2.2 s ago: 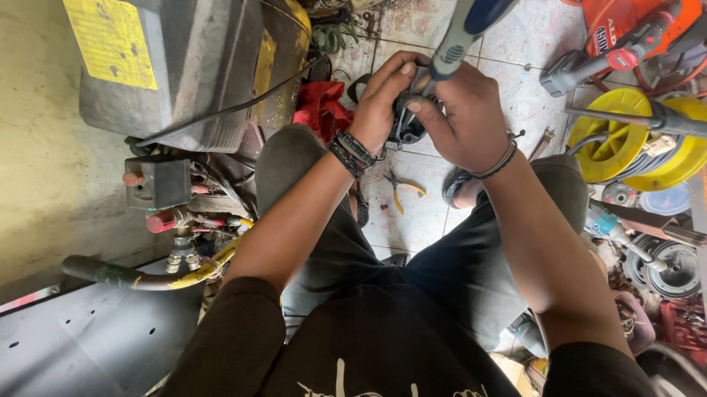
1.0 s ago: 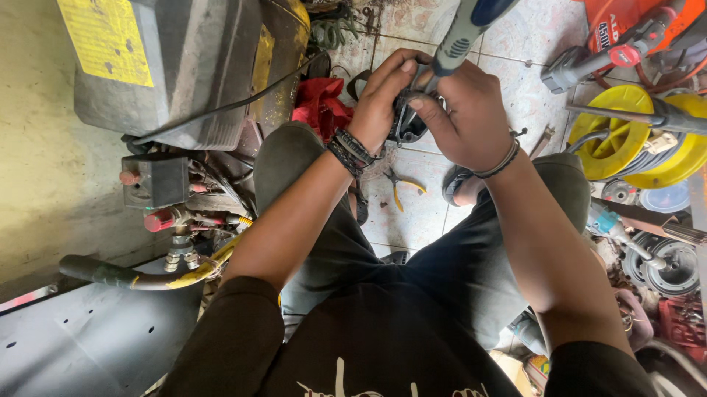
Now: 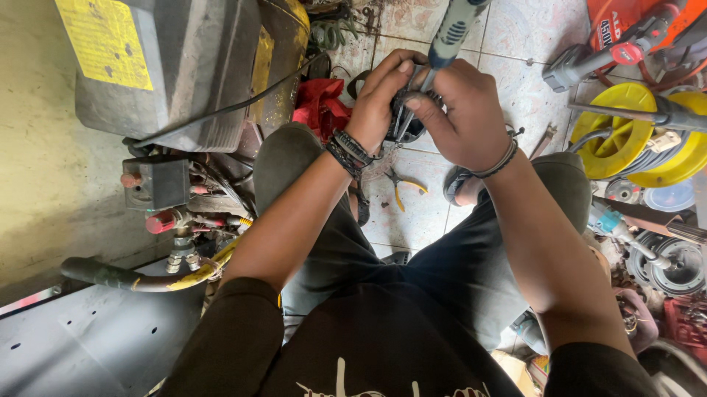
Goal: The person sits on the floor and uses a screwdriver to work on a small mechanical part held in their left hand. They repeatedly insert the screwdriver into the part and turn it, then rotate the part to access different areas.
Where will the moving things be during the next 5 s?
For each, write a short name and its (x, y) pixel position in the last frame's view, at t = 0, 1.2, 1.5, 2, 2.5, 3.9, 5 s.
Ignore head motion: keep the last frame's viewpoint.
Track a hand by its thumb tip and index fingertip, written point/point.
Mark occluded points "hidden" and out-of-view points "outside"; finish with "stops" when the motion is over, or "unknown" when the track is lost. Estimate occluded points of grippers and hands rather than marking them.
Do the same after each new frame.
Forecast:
screwdriver with grey and blue handle: (441, 57) (449, 50) (441, 56) (452, 53) (436, 58) (454, 45) (585, 12)
right hand: (412, 97)/(412, 90) (417, 88)/(418, 83) (413, 96)/(420, 95) (418, 91)/(419, 88) (409, 98)/(409, 92) (420, 82)/(419, 76) (530, 20)/(514, 33)

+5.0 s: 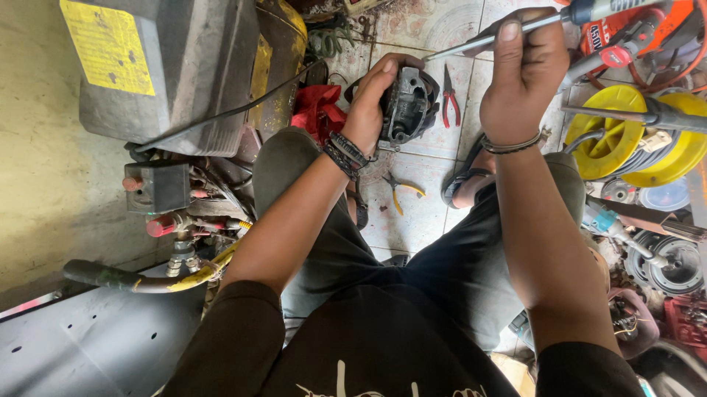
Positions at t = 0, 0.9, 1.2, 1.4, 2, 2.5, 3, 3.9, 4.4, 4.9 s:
screwdriver with grey and blue handle: (566, 15) (523, 100) (475, 126) (432, 115) (431, 120) (442, 109) (415, 84) stops
grey metal housing part: (407, 104) (390, 87) (382, 84) (369, 74) (370, 54) (399, 48) (363, 38) (365, 44) stops
left hand: (393, 65)/(420, 68) (364, 46)/(393, 42) (367, 48)/(382, 36) (348, 41)/(362, 30) (343, 40)/(339, 24) (413, 63)/(372, 21) (382, 63)/(316, 8) (386, 72)/(326, 8) stops
right hand: (514, 24)/(500, 37) (469, 73)/(466, 63) (447, 81)/(435, 71) (458, 99)/(439, 83) (418, 82)/(419, 57) (447, 57)/(425, 54) (425, 101)/(410, 66) stops

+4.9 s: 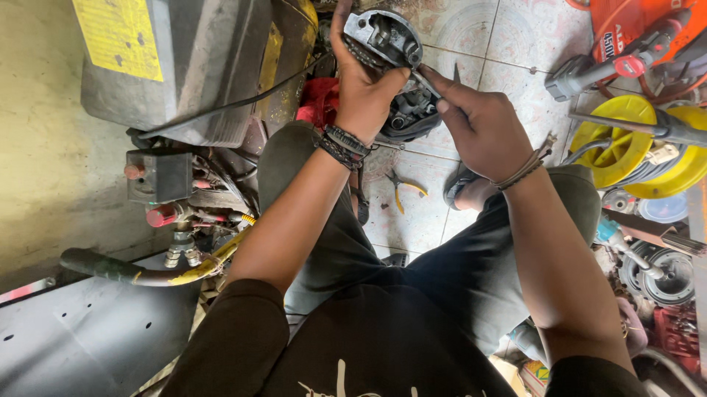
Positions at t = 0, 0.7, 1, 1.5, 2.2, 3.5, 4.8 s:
screwdriver with grey and blue handle: (430, 88) (425, 85) (424, 79) (427, 85) (421, 78) (424, 83) (420, 71)
left hand: (404, 66)/(345, 3) (401, 64)/(344, 7) (401, 60)/(339, 7) (403, 62)/(342, 5) (398, 61)/(336, 10) (399, 63)/(339, 10) (394, 56)/(334, 10)
right hand: (442, 104)/(426, 70) (443, 107)/(427, 68) (445, 106)/(430, 62) (446, 109)/(428, 68) (445, 108)/(425, 62) (442, 105)/(425, 63) (443, 112)/(430, 57)

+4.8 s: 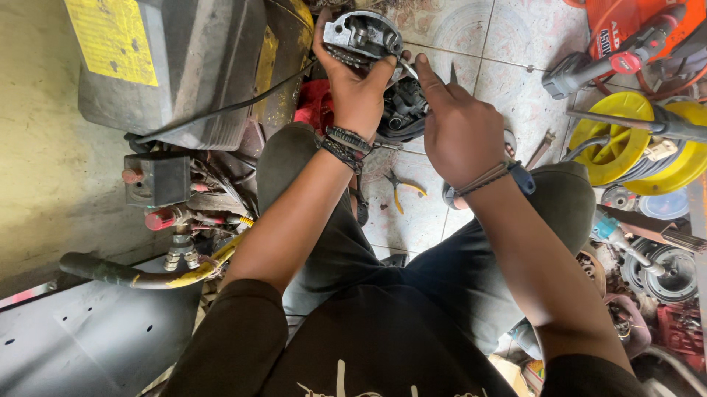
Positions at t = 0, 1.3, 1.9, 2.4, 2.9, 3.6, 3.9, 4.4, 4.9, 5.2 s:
grey metal housing part: (362, 37) (367, 40) (368, 41) (370, 43) (367, 41) (366, 40) (367, 42) (369, 43) (373, 47) (368, 44)
left hand: (386, 58)/(326, 13) (393, 61)/(335, 20) (389, 62)/(336, 20) (393, 66)/(340, 18) (391, 62)/(332, 20) (391, 61)/(331, 20) (391, 62)/(333, 21) (392, 64)/(337, 23) (396, 68)/(343, 24) (390, 64)/(335, 24)

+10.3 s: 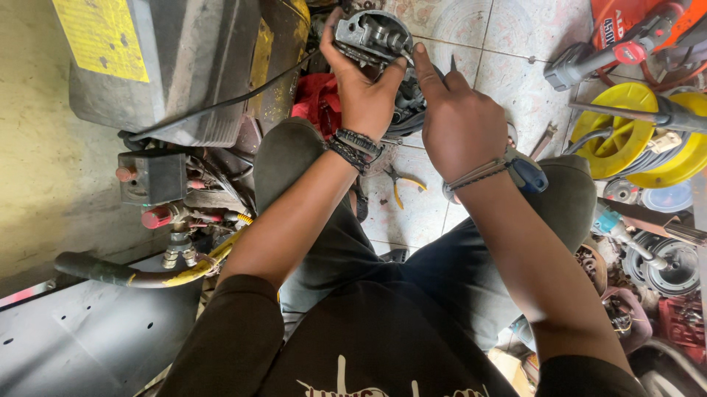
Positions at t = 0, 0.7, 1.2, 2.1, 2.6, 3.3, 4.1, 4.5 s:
screwdriver with grey and blue handle: (411, 61) (408, 61) (409, 61) (409, 67) (419, 67) (420, 69) (431, 62) (425, 86)
left hand: (400, 61)/(338, 12) (397, 60)/(335, 13) (394, 60)/(332, 14) (394, 64)/(342, 14) (400, 61)/(346, 7) (404, 62)/(349, 7) (392, 55)/(347, 1) (373, 52)/(357, 1)
right hand: (440, 100)/(420, 48) (441, 104)/(418, 49) (441, 101)/(419, 47) (446, 106)/(416, 56) (455, 102)/(428, 54) (451, 105)/(429, 55) (452, 90)/(435, 43) (443, 102)/(422, 65)

